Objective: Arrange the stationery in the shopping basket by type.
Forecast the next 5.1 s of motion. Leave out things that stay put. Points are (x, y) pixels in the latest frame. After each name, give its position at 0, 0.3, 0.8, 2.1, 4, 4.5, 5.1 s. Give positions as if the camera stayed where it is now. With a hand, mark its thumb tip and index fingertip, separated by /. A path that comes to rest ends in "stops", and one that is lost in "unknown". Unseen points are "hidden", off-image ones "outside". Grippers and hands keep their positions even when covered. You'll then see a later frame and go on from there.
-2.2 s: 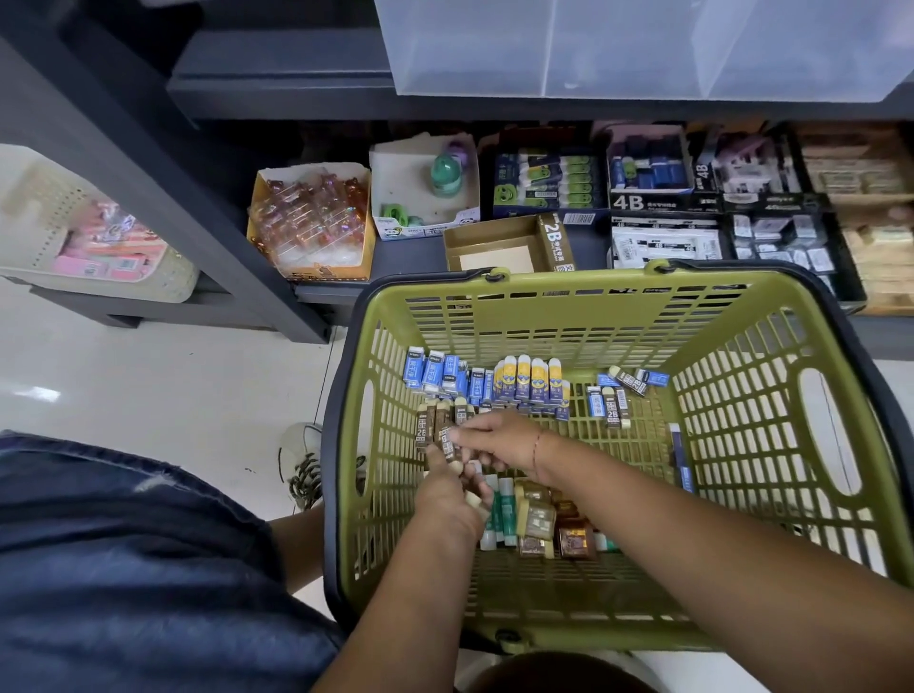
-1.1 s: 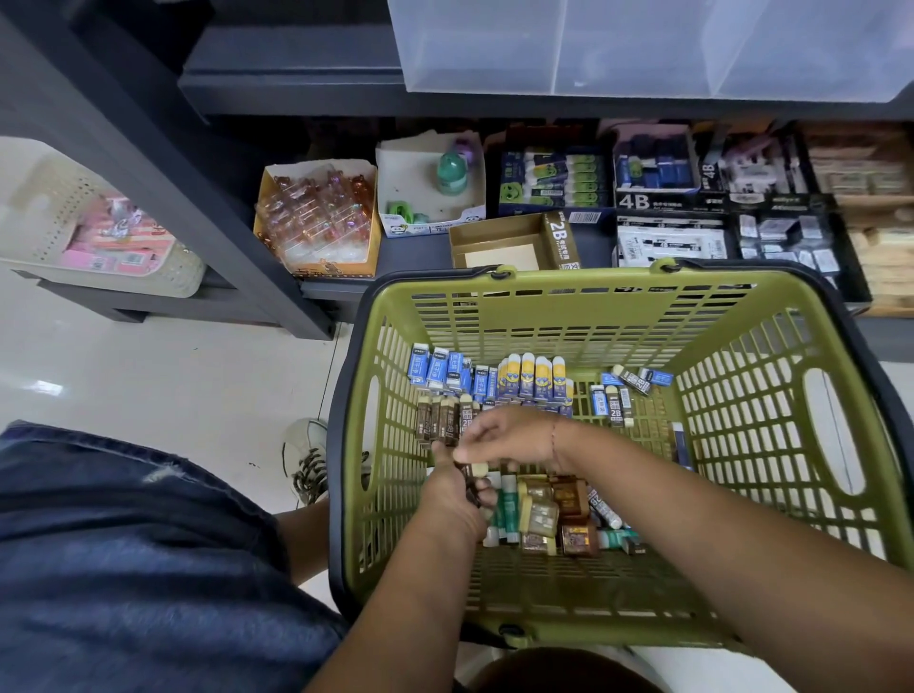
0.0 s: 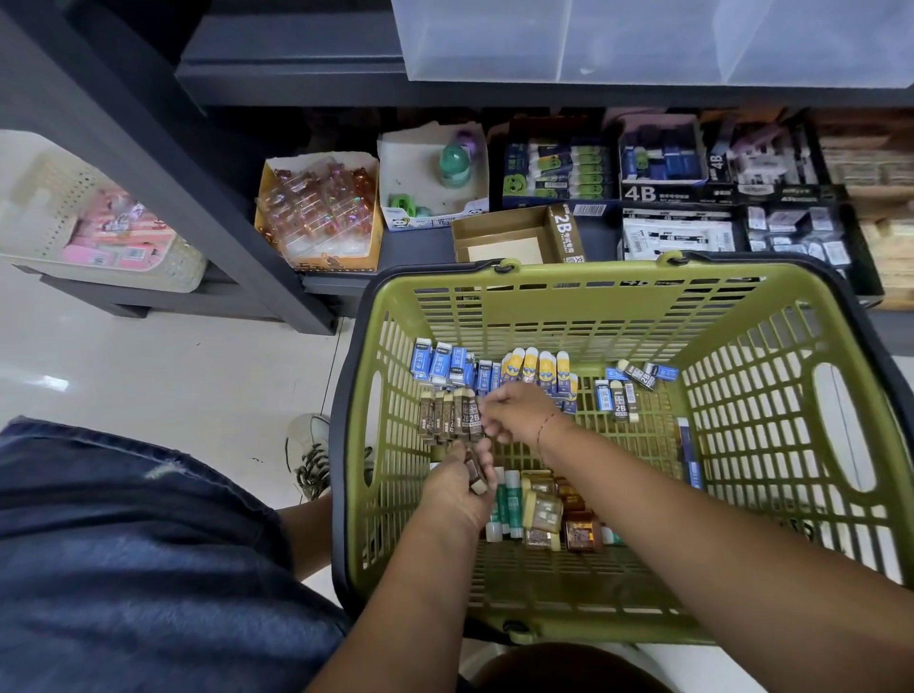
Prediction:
brown 2B eraser: (476, 474) (469, 463) (435, 414) hidden hidden hidden hidden
blue eraser: (604, 396) (604, 396) (604, 396) (570, 381) (428, 454) (468, 429) (433, 451)
brown 2B eraser: (618, 400) (618, 400) (618, 400) (585, 379) (435, 417) stops
brown 2B eraser: (631, 400) (631, 400) (631, 400) (598, 375) hidden (491, 445) hidden
left hand: (466, 441)/(480, 439) (459, 429)/(472, 425) (365, 327)/(359, 307) (531, 363)/(521, 343) (453, 454)/(453, 451) (488, 431)/(485, 433) (458, 459)/(463, 460)
right hand: (482, 408)/(479, 408) (466, 467)/(472, 466) (441, 410)/(444, 410) (563, 396)/(593, 391) (450, 417)/(437, 411) (484, 426)/(479, 420) (469, 403)/(464, 397)

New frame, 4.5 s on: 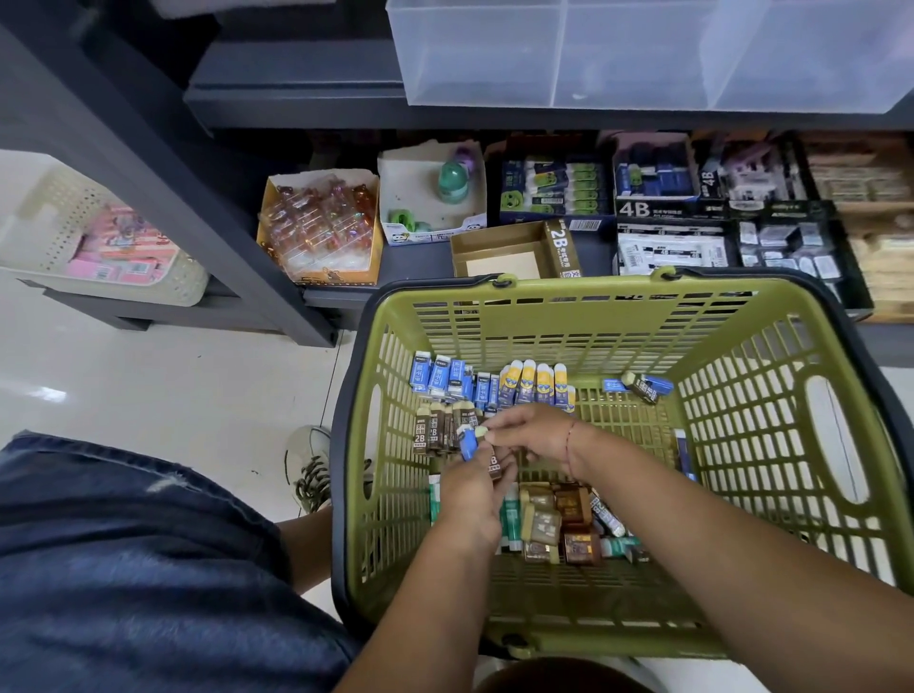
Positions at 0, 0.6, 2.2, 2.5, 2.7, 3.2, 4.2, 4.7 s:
blue eraser: (467, 442) (432, 463) (502, 420) (499, 422) (499, 424) (491, 425) (492, 384) (492, 384)
left hand: (487, 443)/(484, 445) (457, 471)/(462, 472) unknown
right hand: (482, 438)/(478, 432) (468, 416)/(463, 409) (495, 442)/(498, 442) (490, 440)/(498, 447) (488, 436)/(505, 438) (496, 421)/(500, 434) (492, 449)/(514, 459) (492, 444)/(515, 440)

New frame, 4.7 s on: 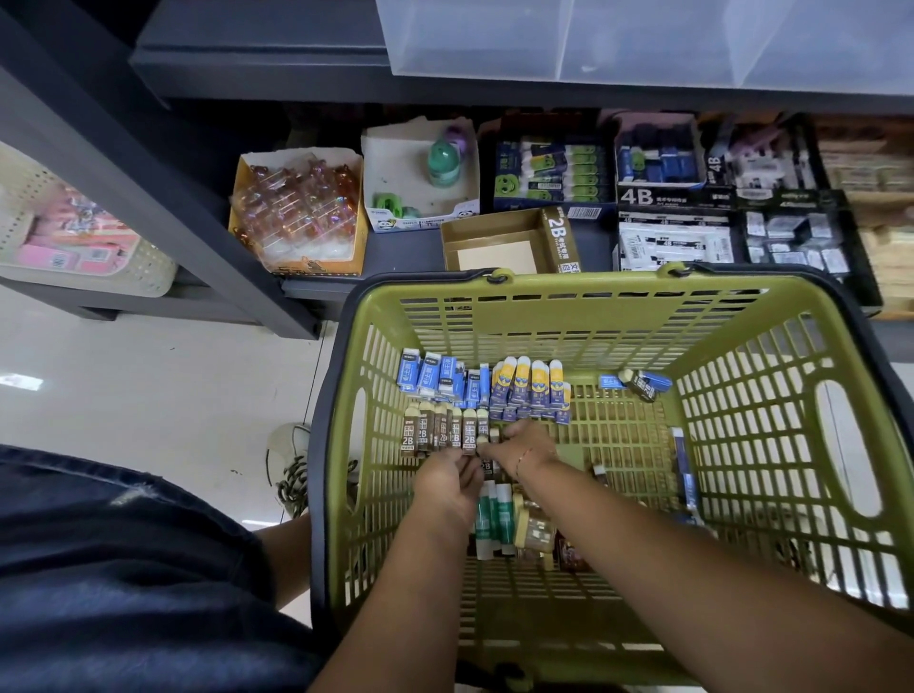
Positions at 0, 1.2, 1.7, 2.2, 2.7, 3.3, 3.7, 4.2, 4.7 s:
brown 2B eraser: (638, 384) (638, 384) (638, 384) (638, 384) (638, 384) (633, 387) (630, 389) (610, 397) (588, 414)
blue eraser: (611, 381) (611, 381) (611, 381) (611, 381) (611, 381) (611, 381) (611, 381) (593, 386) (587, 401)
left hand: (463, 453)/(470, 450) (456, 462)/(468, 463) (465, 444)/(471, 457) (460, 445)/(469, 458) (465, 444)/(473, 451) (530, 410)/(523, 407) (555, 430)/(549, 372) (555, 433)/(549, 374) (571, 420)/(543, 364)
right hand: (484, 445)/(508, 438) (471, 451)/(500, 445) (471, 441)/(486, 428) (474, 437)/(489, 428) (469, 436)/(476, 434) (599, 398)/(601, 399) (621, 402)/(642, 372) (604, 403)/(603, 368) (580, 410)/(584, 398)

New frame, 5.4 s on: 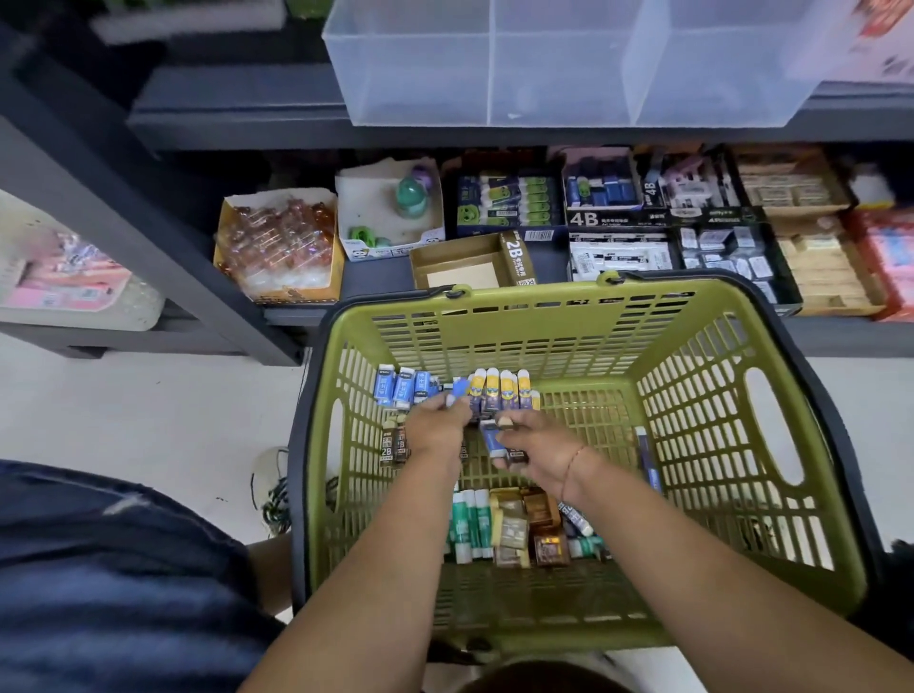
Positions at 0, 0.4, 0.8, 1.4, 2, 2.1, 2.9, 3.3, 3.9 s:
brown 2B eraser: (514, 446) (522, 444) (529, 445) (529, 451) (529, 448) (527, 448) (453, 446) (439, 440) (462, 443)
blue eraser: (494, 440) (501, 431) (506, 433) (505, 437) (504, 435) (502, 433) (401, 457) (416, 446) (458, 392)
left hand: (467, 401)/(450, 397) (451, 416)/(447, 411) (456, 384)/(448, 364) (460, 382)/(461, 362) (450, 383)/(441, 375) (458, 386)/(461, 393) (404, 470)/(404, 463) (417, 457)/(411, 451) (427, 443)/(435, 439)
right hand: (492, 436)/(489, 418) (502, 436)/(502, 417) (504, 434)/(507, 419) (505, 437)/(508, 423) (506, 440)/(508, 424) (505, 439)/(506, 423) (456, 434)/(463, 426) (443, 443)/(442, 427) (462, 382)/(454, 384)

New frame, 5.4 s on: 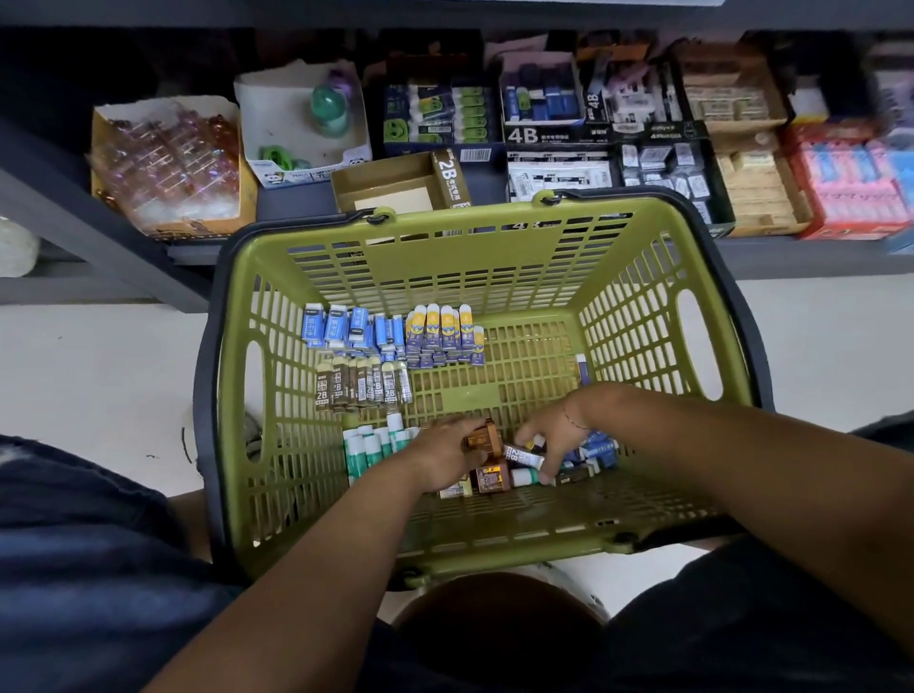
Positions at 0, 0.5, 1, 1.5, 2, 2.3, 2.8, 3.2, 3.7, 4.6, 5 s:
yellow and purple eraser: hidden hidden (467, 354) (488, 324) (471, 356) (482, 337) (475, 329) hidden hidden hidden hidden
brown 2B eraser: (523, 457) (533, 438) (506, 400) (473, 353) (452, 368) (446, 369) (436, 370) (443, 366) (354, 376) stops
brown 2B eraser: hidden hidden hidden hidden (434, 371) (410, 371) (408, 373) (406, 373) (390, 416) (389, 384) (388, 368)
yellow and purple eraser: hidden hidden hidden (429, 385) (456, 404) (435, 402) (432, 400) (430, 407) (427, 398) (422, 382) (461, 324)
left hand: (487, 451)/(485, 411) (491, 443)/(485, 411) (462, 315)/(472, 312) (426, 338)/(434, 340) (464, 359)/(451, 362) (442, 362)/(431, 368) (436, 361)/(430, 371) (437, 363)/(411, 371) (416, 411)/(417, 427) (418, 381)/(432, 385) (396, 364)/(413, 381)
right hand: (534, 474)/(516, 432) (539, 456)/(523, 429) (458, 382)/(436, 334) (471, 352)/(468, 307) (467, 366)/(466, 348) (471, 329)/(477, 329) (468, 321)/(469, 316) (436, 352)/(438, 349) (366, 386)/(371, 381) (422, 390)/(422, 377) (460, 321)/(468, 321)

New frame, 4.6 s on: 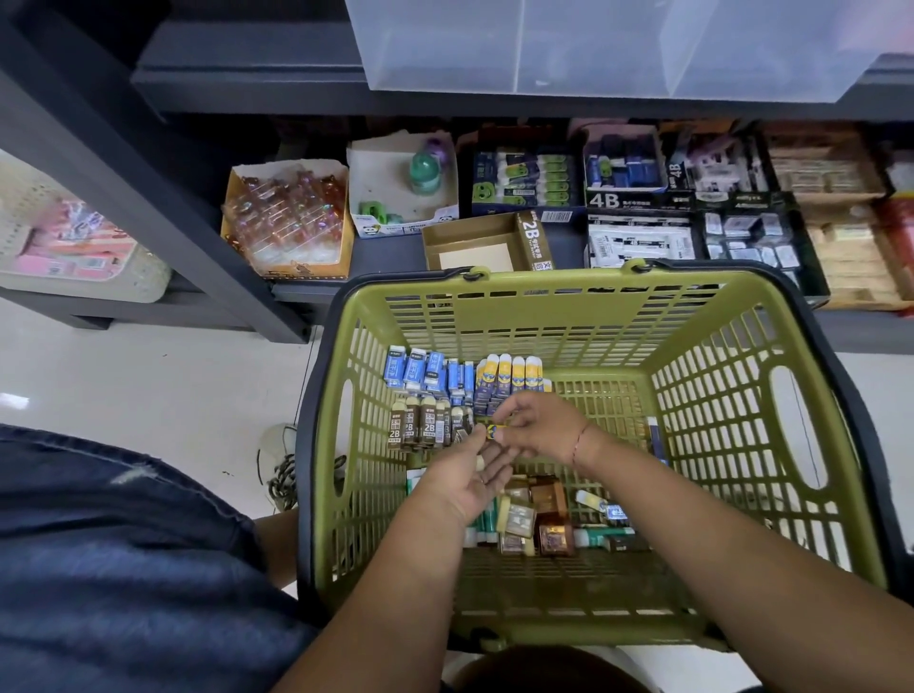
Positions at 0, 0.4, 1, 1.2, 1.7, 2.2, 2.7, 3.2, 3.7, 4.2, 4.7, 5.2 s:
brown 2B eraser: (460, 429) (462, 414) (465, 413) (470, 408) (472, 409) (422, 412) hidden hidden hidden hidden hidden hidden
yellow and purple eraser: (493, 432) (534, 377) (524, 383) (525, 386) hidden hidden hidden hidden hidden hidden hidden hidden
green glue stick: (597, 537) (597, 537) (597, 537) (597, 537) (597, 537) (597, 537) (597, 537) (597, 537) (597, 537) (629, 551) (595, 462) (518, 483)
yellow and purple eraser: (591, 500) (591, 500) (591, 500) (591, 500) (591, 500) (591, 500) (591, 500) (586, 520) hidden hidden hidden (538, 448)
blue eraser: (615, 512) (615, 512) (615, 512) (615, 512) (615, 512) (615, 512) (615, 512) hidden hidden hidden (617, 468) (560, 473)
left hand: (488, 429)/(501, 435) (468, 411)/(485, 430) (473, 422)/(467, 412) (476, 424)/(476, 417) (481, 416)/(471, 411) (339, 330)/(329, 314) (368, 319)/(360, 297) (556, 505)/(565, 466) (547, 506)/(557, 471) (549, 504)/(554, 472) (585, 445)/(573, 441) (530, 459)/(517, 445)
right hand: (492, 439)/(493, 426) (532, 373)/(542, 374) (542, 365)/(528, 358) (534, 362)/(533, 360) (483, 400)/(478, 403) (423, 427)/(428, 425) (596, 480)/(577, 465) (595, 544)/(575, 502) (621, 553)/(598, 525) (610, 559)/(606, 541) (579, 463)/(564, 456) (539, 471)/(543, 460)

